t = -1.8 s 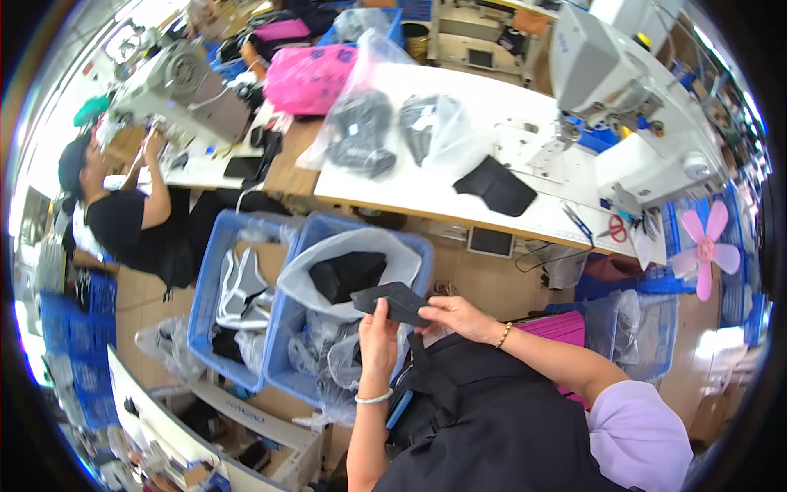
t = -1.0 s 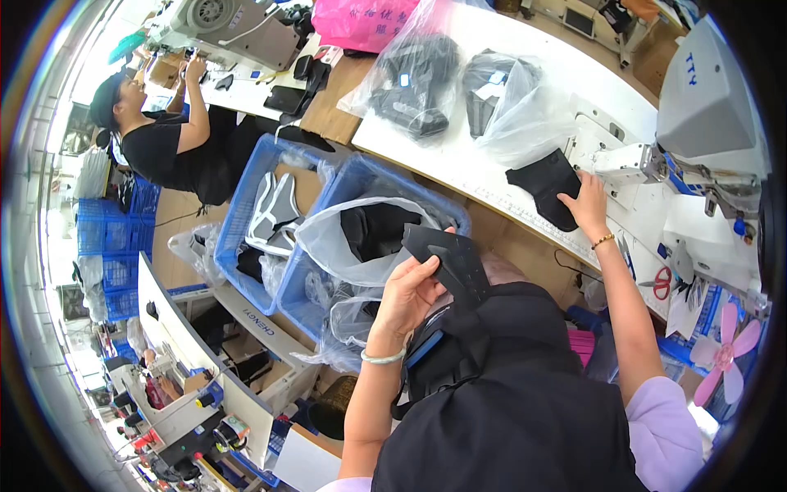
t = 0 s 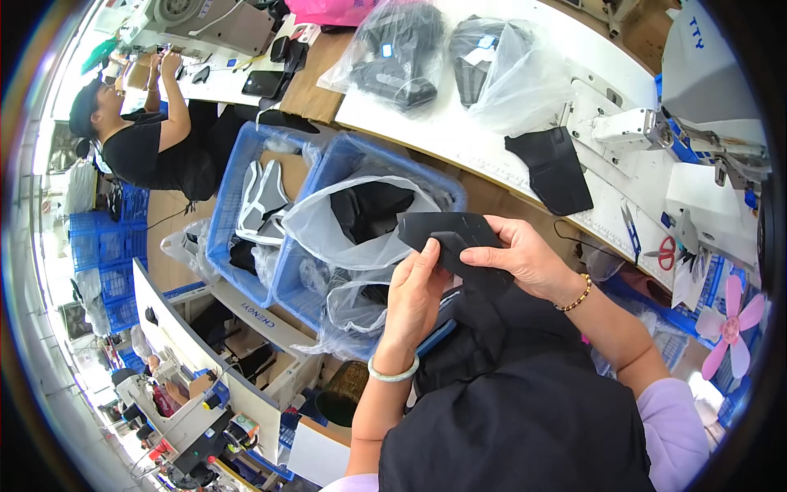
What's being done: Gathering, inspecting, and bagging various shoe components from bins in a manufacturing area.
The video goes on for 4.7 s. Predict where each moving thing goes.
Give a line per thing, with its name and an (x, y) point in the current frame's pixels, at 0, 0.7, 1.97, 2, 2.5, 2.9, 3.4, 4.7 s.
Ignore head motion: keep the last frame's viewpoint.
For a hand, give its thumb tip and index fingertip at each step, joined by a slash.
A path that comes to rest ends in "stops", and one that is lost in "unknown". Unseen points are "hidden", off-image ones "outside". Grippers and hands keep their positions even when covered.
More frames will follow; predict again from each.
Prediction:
small black shoe piece: (453, 240) (455, 265) (464, 258) (464, 257) (467, 251) (481, 260) (448, 258) (365, 310)
large black shoe upper panel: (552, 169) (552, 169) (552, 169) (552, 169) (552, 169) (552, 169) (544, 167) (417, 209)
left hand: (428, 241)/(451, 234) (430, 252)/(444, 250) (431, 234)/(455, 245) (432, 234)/(456, 243) (470, 250)/(472, 239) (486, 263)/(487, 249) (447, 249)/(450, 243) (359, 298)/(369, 291)
right hand: (469, 257)/(456, 241) (467, 273)/(451, 262) (475, 276)/(471, 252) (476, 275)/(471, 252) (480, 264)/(479, 250) (492, 242)/(491, 248) (563, 180)/(581, 172) (434, 225)/(426, 198)

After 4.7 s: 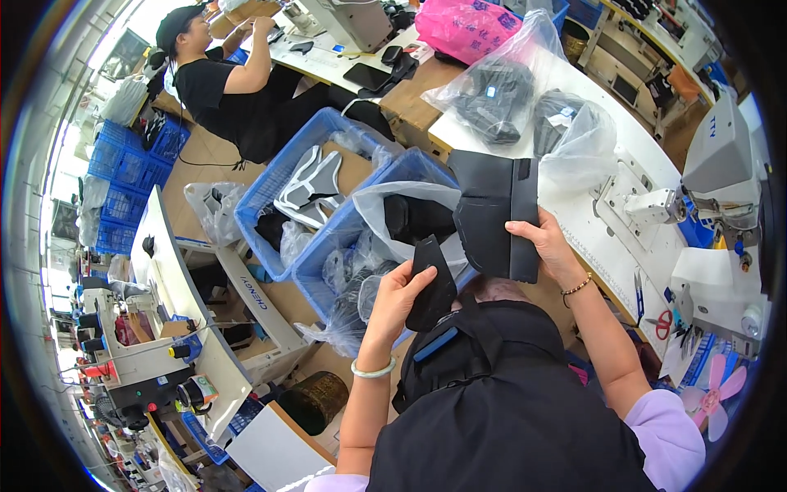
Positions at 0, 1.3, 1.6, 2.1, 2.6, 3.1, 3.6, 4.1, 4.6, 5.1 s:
small black shoe piece: (430, 283) (384, 308) (396, 321) (402, 302) hidden hidden hidden hidden hidden hidden
large black shoe upper panel: (496, 214) (474, 241) (503, 269) (479, 265) (423, 220) stops
clear bag of dark shoe pieces: (350, 314) (350, 314) (350, 314) (350, 314) (350, 314) (360, 304) (297, 331) (564, 340) (571, 433) (633, 461)
left hand: (432, 268)/(439, 267) (385, 291)/(389, 292) (402, 308)/(404, 317) (400, 314)/(394, 309) (362, 352)/(352, 351) (338, 324)/(347, 328) (347, 384)/(334, 359) (478, 394)/(519, 381) (491, 345)/(489, 345) (523, 374)/(514, 374)
right hand: (511, 226)/(506, 207) (484, 259)/(484, 240) (511, 276)/(509, 265) (496, 271)/(494, 264) (430, 230)/(435, 219) (427, 331)/(412, 320) (335, 372)/(313, 320) (511, 334)/(521, 323) (599, 448)/(603, 446) (632, 474)/(627, 470)

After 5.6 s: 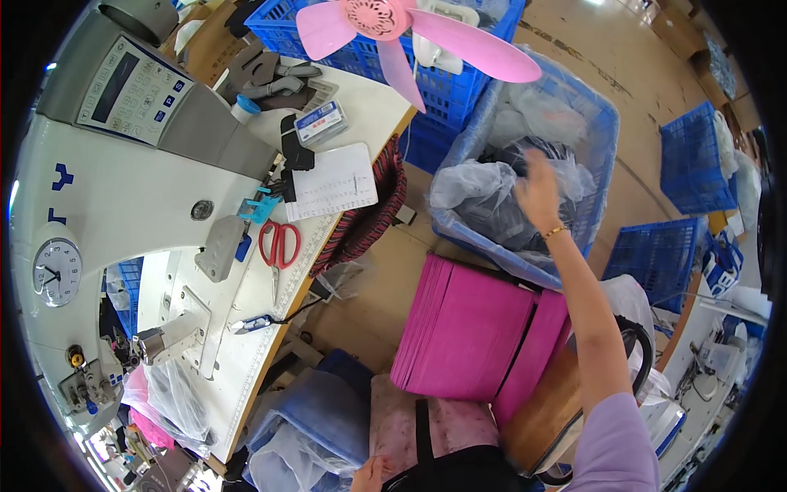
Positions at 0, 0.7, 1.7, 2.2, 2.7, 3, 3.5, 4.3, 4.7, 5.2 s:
crumpled clear bag of black pieces: (482, 200) (558, 176) (193, 447) (212, 380) (209, 394) stops
labeled translucent bag of shoe parts: (178, 399) (178, 399) (178, 399) (178, 399) (160, 403) (173, 399) (169, 379) (174, 380) (207, 363) (177, 408)
banded bundle of black shoe pieces: hidden hidden hidden hidden (139, 422) (139, 422) hidden hidden (162, 426) (131, 456)
left hand: (383, 470)/(380, 458) (383, 471)/(387, 466) (238, 453)/(228, 418) (199, 417)/(181, 415) (133, 417)/(134, 410) (130, 428)/(132, 419) (124, 419)/(123, 407) (155, 442)/(147, 443) (147, 459)/(142, 454) (144, 455)/(140, 452)
right hand: (517, 177)/(528, 154) (586, 182)/(583, 170) (167, 462)/(172, 466) (224, 390)/(219, 387) (165, 427)/(157, 419) (176, 385)/(173, 378) (192, 400)/(184, 386) (199, 382)/(199, 371) (190, 391)/(188, 377) (159, 413)/(152, 404)

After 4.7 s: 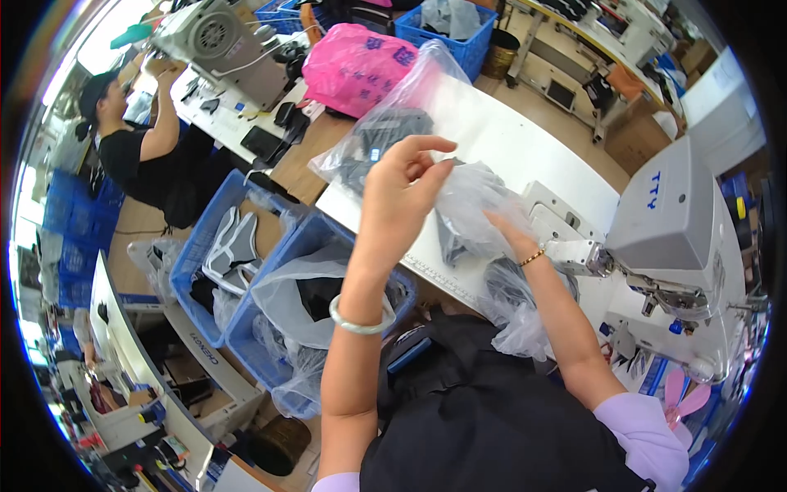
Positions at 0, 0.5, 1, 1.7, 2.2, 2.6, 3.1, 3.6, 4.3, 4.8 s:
large black shoe upper panel: (320, 296) (320, 296) (320, 296) (320, 296) (320, 296) (320, 296) (335, 289) (299, 326) (284, 345) (291, 352)
labeled translucent bag of shoe parts: (473, 212) (478, 212) (480, 209) (501, 222) stops
banded bundle of black shoe pieces: (482, 204) (539, 200) (554, 198) (438, 327) (357, 343) (343, 344) (359, 321) (331, 344) (316, 422) (341, 429)
left hand: (453, 167)/(452, 149) (457, 159)/(459, 147) (467, 175)/(468, 153) (419, 292)/(444, 282) (407, 343)/(407, 310) (346, 315)/(365, 305) (332, 283)/(330, 284) (309, 366)/(309, 350) (299, 377)/(292, 357) (279, 376)/(294, 358)
right hand: (476, 214)/(480, 202) (514, 219)/(517, 199) (518, 212)/(523, 186) (460, 334)/(428, 337) (410, 356)/(410, 309) (386, 357)/(385, 328) (382, 336)/(388, 317) (367, 337)/(374, 314) (371, 328)/(376, 306) (401, 323)/(405, 303)

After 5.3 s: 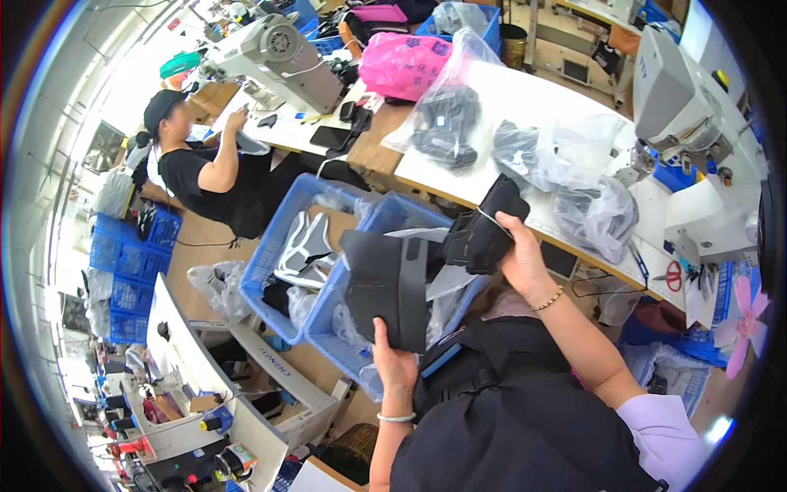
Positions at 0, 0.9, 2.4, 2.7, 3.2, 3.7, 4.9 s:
large black shoe upper panel: (387, 288) (383, 276) (371, 236) (368, 237) (362, 244) (366, 245) (410, 263)
banded bundle of black shoe pieces: (486, 225) (488, 211) (477, 241) (473, 242) (475, 239) (483, 239) (569, 145)
left hand: (377, 319)/(390, 304) (391, 307)/(383, 294) (400, 248)/(386, 236) (400, 250)/(384, 239) (395, 254)/(378, 243) (396, 254)/(382, 244) (417, 281)/(409, 275)
right hand: (502, 216)/(494, 210) (505, 205)/(500, 197) (490, 235)/(482, 228) (486, 235)/(479, 229) (490, 229)/(483, 223) (495, 230)/(487, 226) (567, 156)/(557, 143)

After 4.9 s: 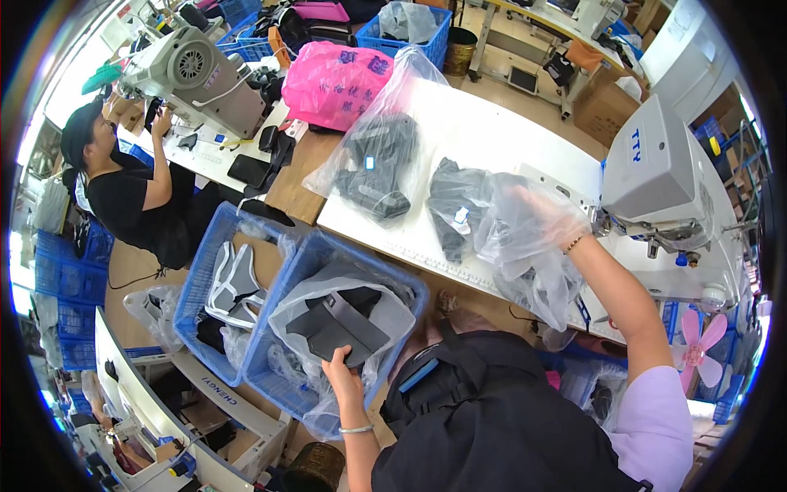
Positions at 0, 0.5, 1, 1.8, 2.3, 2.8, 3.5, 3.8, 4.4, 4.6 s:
large black shoe upper panel: (337, 327) (330, 324) (315, 325) (300, 336) (303, 334) (308, 332) (316, 302) (324, 295) (351, 254) (350, 257)
labeled translucent bag of shoe parts: (498, 215) (486, 208) (486, 206) (488, 204) (488, 204) (490, 206) (478, 207) stops
banded bundle of black shoe pieces: (516, 204) (501, 192) (504, 188) (505, 185) (505, 184) (505, 187) (501, 194) stops
large labeled clear bag of black parts: (375, 161) (375, 161) (375, 161) (375, 161) (375, 161) (375, 161) (375, 161) (378, 170) (385, 175) (383, 182)
left hand: (346, 349)/(337, 341) (349, 347)/(333, 336) (337, 346)/(321, 336) (329, 355)/(312, 347) (329, 353)/(314, 345) (334, 351)/(318, 342) (326, 329)/(319, 316) (333, 321)/(320, 310) (358, 277)/(346, 266) (359, 278)/(348, 268)
right hand: (512, 213)/(502, 196) (508, 210)/(496, 185) (511, 205)/(501, 183) (506, 224)/(507, 177) (511, 196)/(502, 180) (499, 186)/(506, 173) (434, 91)/(451, 73) (421, 70)/(436, 56) (401, 114)/(399, 116) (398, 125)/(398, 123)

